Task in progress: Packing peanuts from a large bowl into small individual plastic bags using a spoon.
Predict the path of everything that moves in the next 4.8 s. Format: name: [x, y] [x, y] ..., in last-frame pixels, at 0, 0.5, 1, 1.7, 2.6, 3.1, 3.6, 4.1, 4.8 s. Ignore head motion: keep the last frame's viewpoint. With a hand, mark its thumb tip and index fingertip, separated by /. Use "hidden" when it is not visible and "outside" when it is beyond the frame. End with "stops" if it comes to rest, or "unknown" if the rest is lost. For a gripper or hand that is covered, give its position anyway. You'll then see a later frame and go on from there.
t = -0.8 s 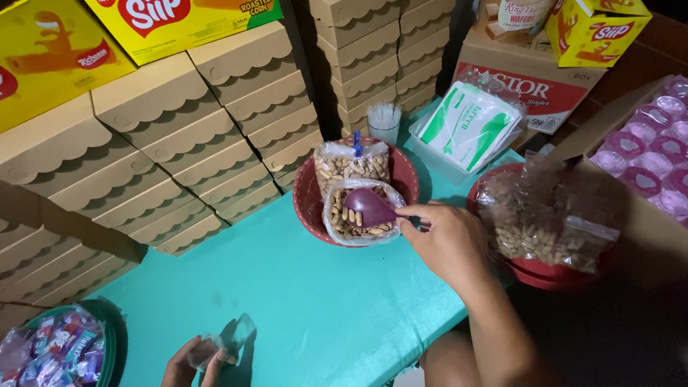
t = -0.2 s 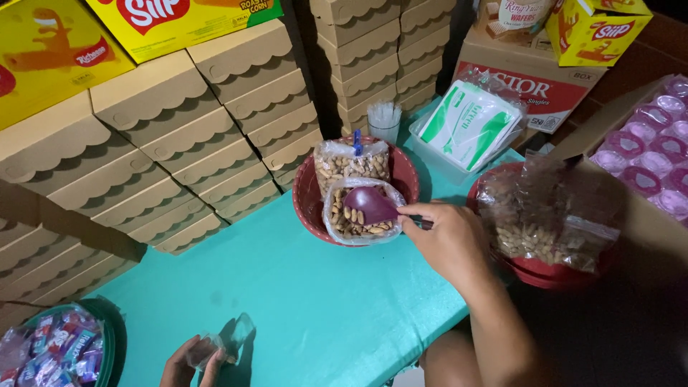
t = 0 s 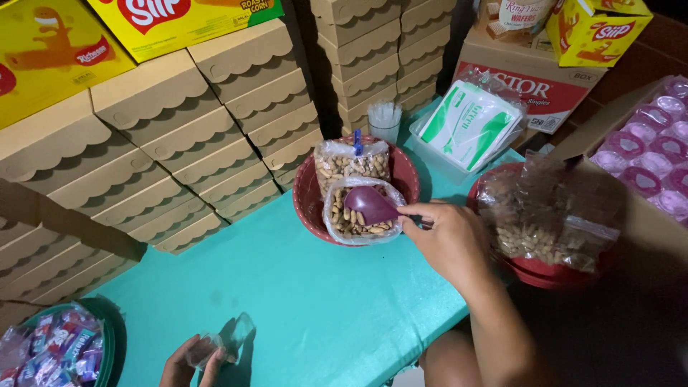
purple plastic spoon: [381, 209] [381, 209] [352, 219] [205, 334] [340, 214] [387, 223] [381, 213] [375, 212] [371, 211]
small clear plastic bag: [215, 346] [214, 345] [213, 344] [191, 358] [207, 349] [214, 346] stops
left hand: [225, 350]/[199, 337] [225, 354]/[199, 336] [226, 348]/[203, 333] [208, 357]/[185, 341] [211, 357]/[189, 341] [220, 353]/[193, 337] [218, 354]/[197, 335] [220, 357]/[198, 336] [224, 355]/[196, 338]
right hand: [401, 220]/[400, 212] [403, 220]/[402, 213] [377, 228]/[379, 223] [236, 336]/[224, 325] [369, 226]/[370, 229] [411, 228]/[405, 222] [405, 222]/[399, 213] [394, 222]/[392, 212] [391, 222]/[388, 210]

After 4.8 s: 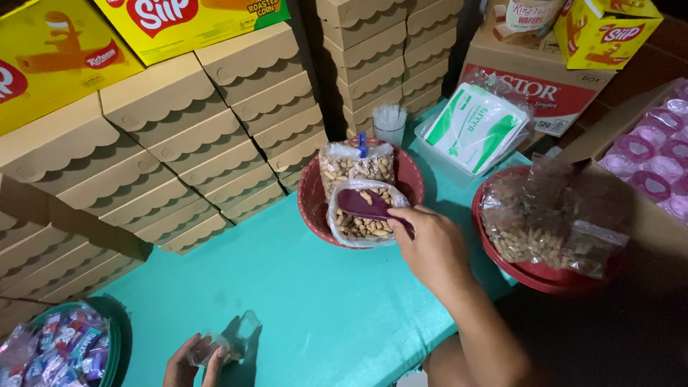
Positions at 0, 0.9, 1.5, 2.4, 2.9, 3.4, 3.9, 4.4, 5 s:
purple plastic spoon: [373, 211] [371, 212] [355, 225] [217, 336] [241, 283] [388, 204] [401, 207] [397, 205] [400, 201]
small clear plastic bag: [219, 345] [219, 344] [222, 342] [199, 361] [214, 351] [224, 341] [219, 347] stops
left hand: [226, 353]/[199, 336] [222, 355]/[198, 334] [230, 349]/[205, 334] [213, 360]/[195, 345] [226, 355]/[204, 341] [227, 351]/[205, 339] stops
right hand: [394, 222]/[390, 211] [392, 227]/[390, 217] [378, 237]/[382, 232] [246, 339]/[238, 326] [267, 295]/[265, 282] [417, 213]/[415, 211] [422, 223]/[421, 205] [415, 225]/[413, 205] [415, 219]/[413, 199]

